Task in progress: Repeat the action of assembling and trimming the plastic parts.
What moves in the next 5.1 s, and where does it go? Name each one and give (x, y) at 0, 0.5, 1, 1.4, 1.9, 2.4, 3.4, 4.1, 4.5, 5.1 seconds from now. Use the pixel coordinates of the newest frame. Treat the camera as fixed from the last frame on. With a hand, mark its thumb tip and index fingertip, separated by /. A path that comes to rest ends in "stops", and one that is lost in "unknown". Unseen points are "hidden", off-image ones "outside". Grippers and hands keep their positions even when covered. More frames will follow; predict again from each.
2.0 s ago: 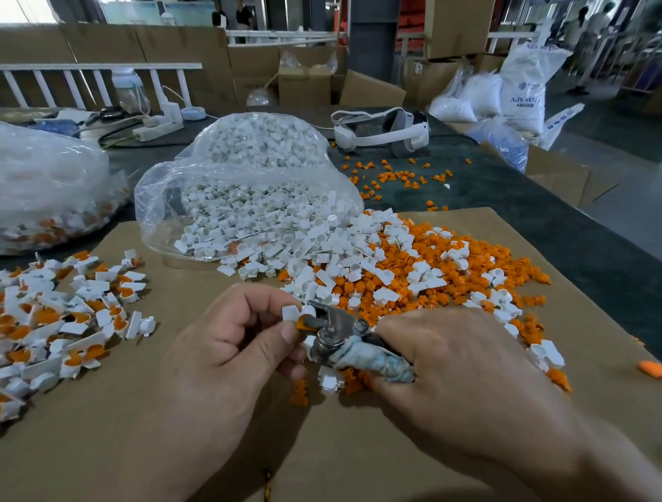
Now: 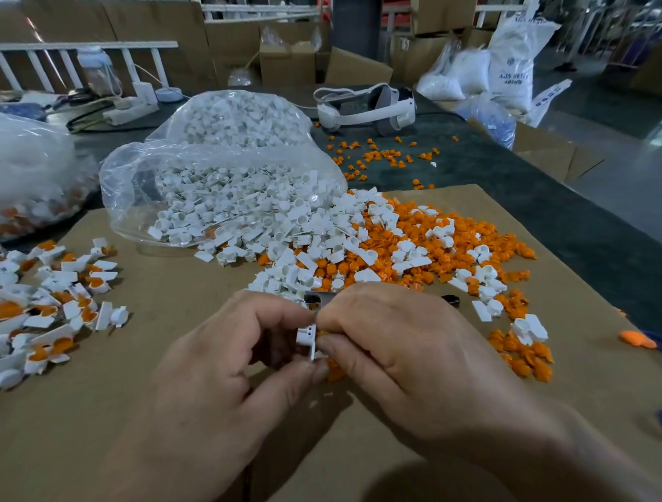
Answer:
white and orange assembled clip: (308, 338) (244, 308) (195, 284) (164, 269) stops
white plastic part: hidden hidden hidden hidden (254, 315) (285, 307) (283, 307) (303, 332) (299, 324) (283, 317)
orange plastic insert: hidden hidden hidden hidden hidden (330, 305) (314, 310) (311, 326) (306, 325) (299, 323)
right hand: (318, 329)/(322, 344) (313, 346)/(303, 339) (301, 381)/(266, 370) (318, 368)/(288, 350) (303, 363)/(278, 343) (326, 306)/(306, 303) (330, 316)/(309, 304) (303, 324)/(294, 333) (317, 365)/(301, 343) (327, 341)/(318, 293)

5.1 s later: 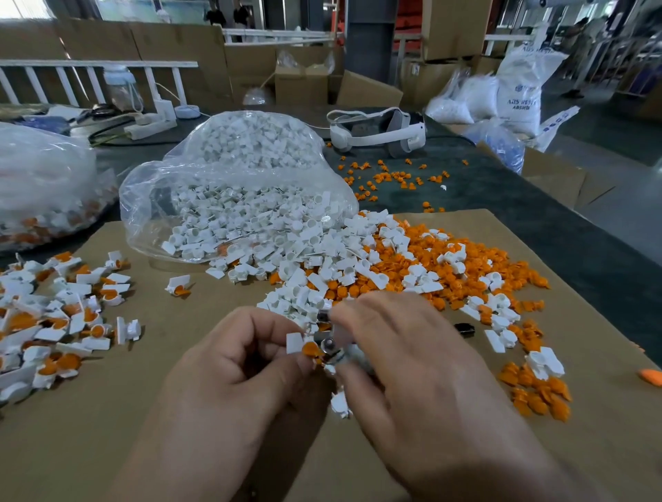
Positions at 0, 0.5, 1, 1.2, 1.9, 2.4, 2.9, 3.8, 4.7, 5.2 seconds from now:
pliers with cloth-wrapped handle: (346, 350) (365, 354) (370, 336) (384, 294) (351, 350) (356, 360) (353, 362) (332, 331) stops
white plastic part: (296, 343) (290, 337) (277, 327) (266, 319) (272, 321) (277, 325) (275, 323) (316, 360) (322, 367) (190, 297)
orange plastic insert: (311, 350) (305, 343) (293, 333) (283, 323) (288, 330) (292, 334) (289, 335) (326, 360) (338, 361) (189, 283)
left hand: (318, 377)/(304, 339) (312, 353)/(300, 336) (298, 353)/(290, 331) (311, 376)/(282, 332) (291, 352)/(287, 324) (294, 353)/(293, 337) (309, 347)/(289, 336) (341, 413)/(320, 344) (366, 393)/(375, 347) (185, 279)/(240, 290)
right hand: (339, 369)/(331, 318) (365, 387)/(369, 311) (382, 352)/(381, 329) (381, 328)/(386, 317) (360, 376)/(342, 333) (350, 383)/(370, 369) (344, 378)/(386, 390) (334, 367)/(335, 369) (322, 370)/(323, 378) (323, 386)/(319, 378)

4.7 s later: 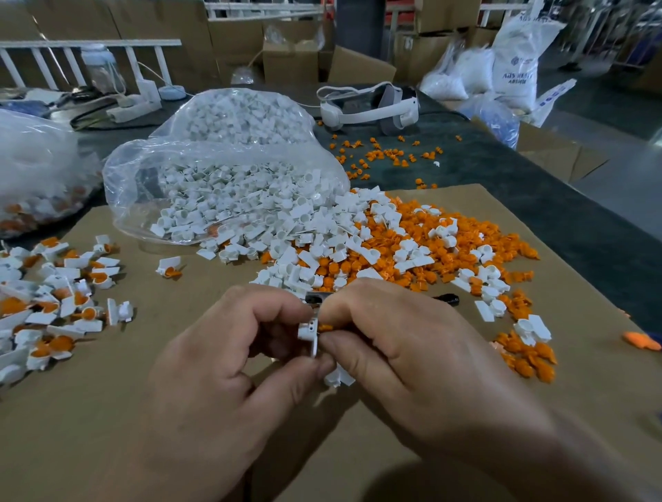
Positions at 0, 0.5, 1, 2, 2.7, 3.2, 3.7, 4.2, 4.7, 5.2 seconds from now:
white plastic part: (308, 333) (176, 272) hidden hidden hidden hidden hidden hidden hidden hidden
orange plastic insert: (325, 327) (175, 258) hidden hidden hidden hidden hidden hidden hidden hidden
white plastic part: hidden hidden hidden (289, 363) (304, 341) (315, 310) (300, 320) (304, 320) (307, 318) (312, 323)
white plastic part: hidden hidden hidden hidden hidden hidden hidden (397, 315) (382, 292) (391, 287)
left hand: (349, 352)/(359, 310) (170, 254)/(228, 265) (144, 250)/(167, 238) (295, 315)/(277, 311) (297, 350)/(302, 339) (310, 330)/(307, 297) (296, 326)/(292, 309) (299, 327)/(297, 310) (302, 329)/(295, 317) (304, 334)/(301, 318)
right hand: (311, 338)/(311, 347) (312, 354)/(308, 347) (313, 350)/(307, 345) (317, 367)/(312, 342) (307, 347)/(307, 340) (328, 313)/(316, 306) (424, 261)/(436, 248) (384, 309)/(401, 319) (386, 283)/(373, 283) (383, 312)/(363, 273)

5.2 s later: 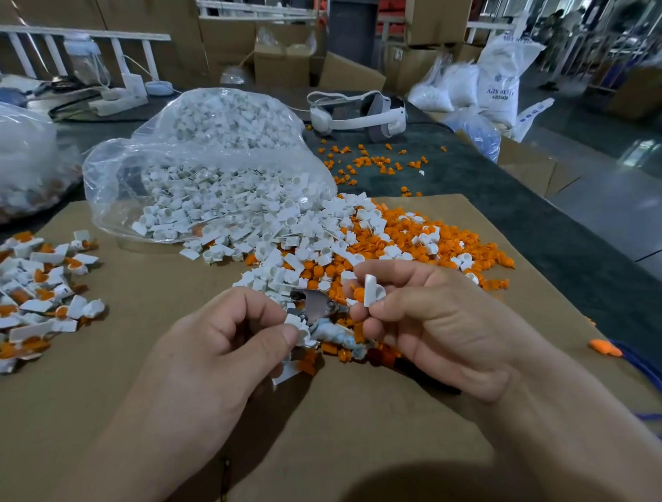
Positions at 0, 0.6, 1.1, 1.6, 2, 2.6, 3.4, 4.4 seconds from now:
white plastic part: (295, 325) (299, 326) (297, 322) (293, 320) (270, 310) (275, 311) (289, 307) (294, 312)
white plastic part: (373, 291) (355, 277) (356, 292) (356, 292) (356, 292) (356, 292) hidden hidden
orange plastic insert: (307, 362) (307, 362) (307, 362) (307, 362) (307, 362) (322, 344) (319, 302) (310, 317)
left hand: (287, 336)/(284, 320) (292, 339)/(291, 321) (288, 330)/(286, 320) (283, 328)/(282, 317) (272, 305)/(263, 315) (278, 309)/(269, 319) (289, 324)/(288, 300) (305, 330)/(302, 296)
right hand: (365, 315)/(347, 276) (374, 265)/(352, 280) (366, 292)/(375, 262) (378, 315)/(362, 316) (306, 349)/(294, 327) (314, 348)/(302, 341) (319, 303)/(298, 308) (312, 312)/(307, 328)

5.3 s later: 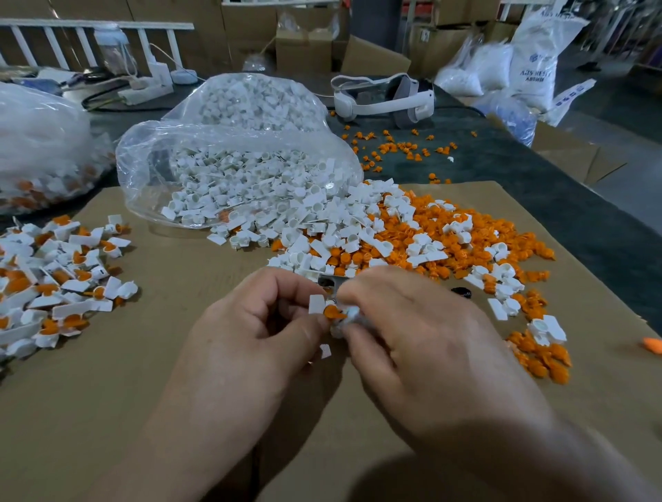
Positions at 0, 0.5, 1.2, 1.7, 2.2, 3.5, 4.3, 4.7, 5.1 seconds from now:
pliers with cloth-wrapped handle: (339, 288) (363, 319) (389, 253) (365, 301) (366, 302) (363, 307) (364, 318) (373, 309) (361, 273)
white plastic part: (318, 304) (291, 287) (287, 283) (278, 271) (280, 271) (287, 278) (290, 276) (289, 299) (327, 304)
orange plastic insert: (333, 313) (307, 295) (304, 290) (297, 278) (297, 280) (300, 289) (303, 289) (303, 305) (342, 310)
left hand: (331, 324)/(327, 295) (300, 311)/(298, 286) (307, 303)/(301, 285) (292, 296)/(301, 272) (292, 294)/(295, 273) (289, 304)/(296, 274) (296, 300)/(303, 276) (297, 307)/(291, 315) (355, 348)/(329, 289)
right hand: (348, 322)/(336, 296) (382, 359)/(370, 282) (394, 286)/(387, 266) (384, 328)/(362, 287) (379, 325)/(354, 292) (379, 332)/(347, 290) (352, 340)/(393, 346) (355, 332)/(376, 292) (345, 317)/(346, 308)

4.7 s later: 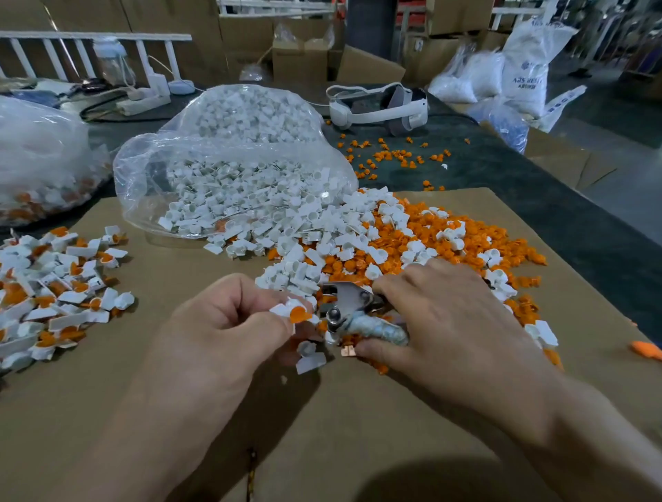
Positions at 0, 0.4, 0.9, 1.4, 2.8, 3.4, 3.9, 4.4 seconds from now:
pliers with cloth-wrapped handle: (367, 319) (354, 285) stops
white plastic part: (284, 309) (322, 315) (329, 324) (329, 325) hidden hidden hidden hidden
orange plastic insert: (299, 315) (336, 320) (340, 321) (344, 322) hidden hidden hidden hidden
white plastic part: hidden hidden hidden hidden (300, 370) (328, 377) (346, 320) (323, 320)
orange plastic insert: hidden hidden hidden hidden (294, 328) (309, 336) (334, 336) (305, 338)
left hand: (293, 316)/(287, 325) (349, 358)/(324, 299) (358, 365)/(336, 304) (348, 356)/(363, 309) (170, 247)/(198, 258) (306, 349)/(303, 338) (352, 347)/(347, 303) (348, 329)/(331, 312)
right hand: (350, 341)/(371, 301) (339, 327)/(341, 317) (332, 325)/(337, 342) (337, 320)/(335, 330) (300, 377)/(289, 343) (307, 371)/(303, 336) (347, 303)/(320, 305) (324, 315)/(294, 318)

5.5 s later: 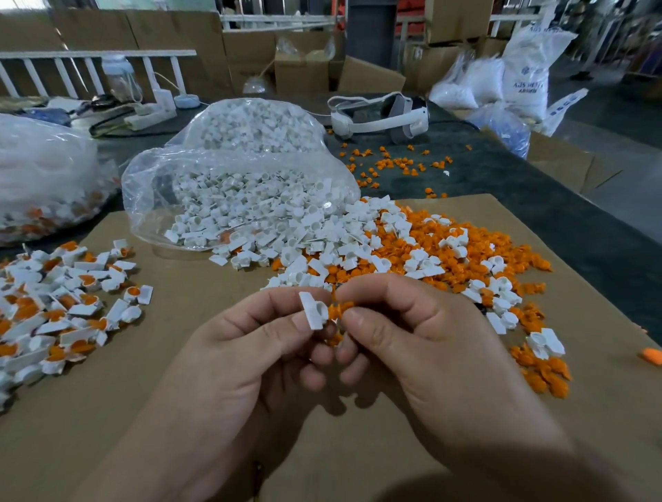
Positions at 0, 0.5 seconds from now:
white plastic part: (313, 311) (325, 318)
right hand: (350, 314)/(330, 296) (342, 324)/(329, 321)

